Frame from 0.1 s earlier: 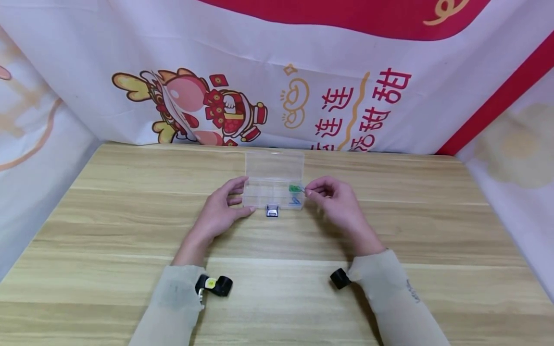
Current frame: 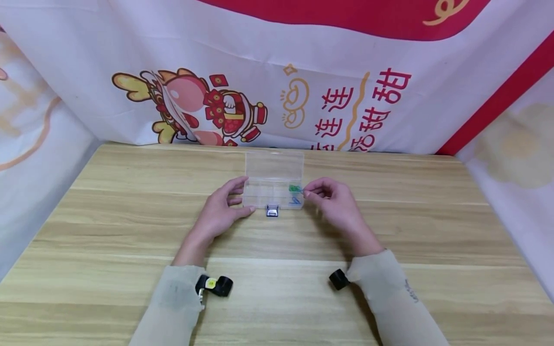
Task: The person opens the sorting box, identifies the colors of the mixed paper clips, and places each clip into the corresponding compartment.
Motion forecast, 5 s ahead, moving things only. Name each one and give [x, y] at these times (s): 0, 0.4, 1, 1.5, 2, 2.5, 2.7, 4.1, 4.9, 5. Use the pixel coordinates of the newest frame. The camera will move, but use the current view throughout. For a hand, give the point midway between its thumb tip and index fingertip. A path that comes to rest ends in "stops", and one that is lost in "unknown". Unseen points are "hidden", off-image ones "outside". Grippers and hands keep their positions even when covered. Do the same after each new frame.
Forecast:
green paper clip: hidden hidden hidden [321, 186] [324, 184] [327, 183] [329, 181] [331, 178] [333, 172] [331, 171]
right hand: [302, 191] [297, 195] [314, 189] [322, 188] [323, 187] [326, 185] [328, 184] [331, 179] [332, 173] [329, 171]

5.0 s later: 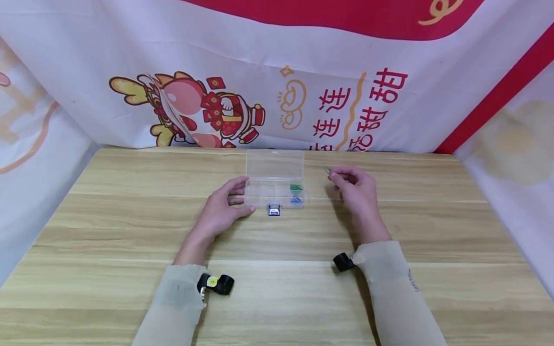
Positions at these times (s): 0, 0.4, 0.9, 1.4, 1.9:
green paper clip: [329, 171] [314, 176] [302, 179] [300, 180] hidden
right hand: [327, 172] [313, 177] [302, 180] stops

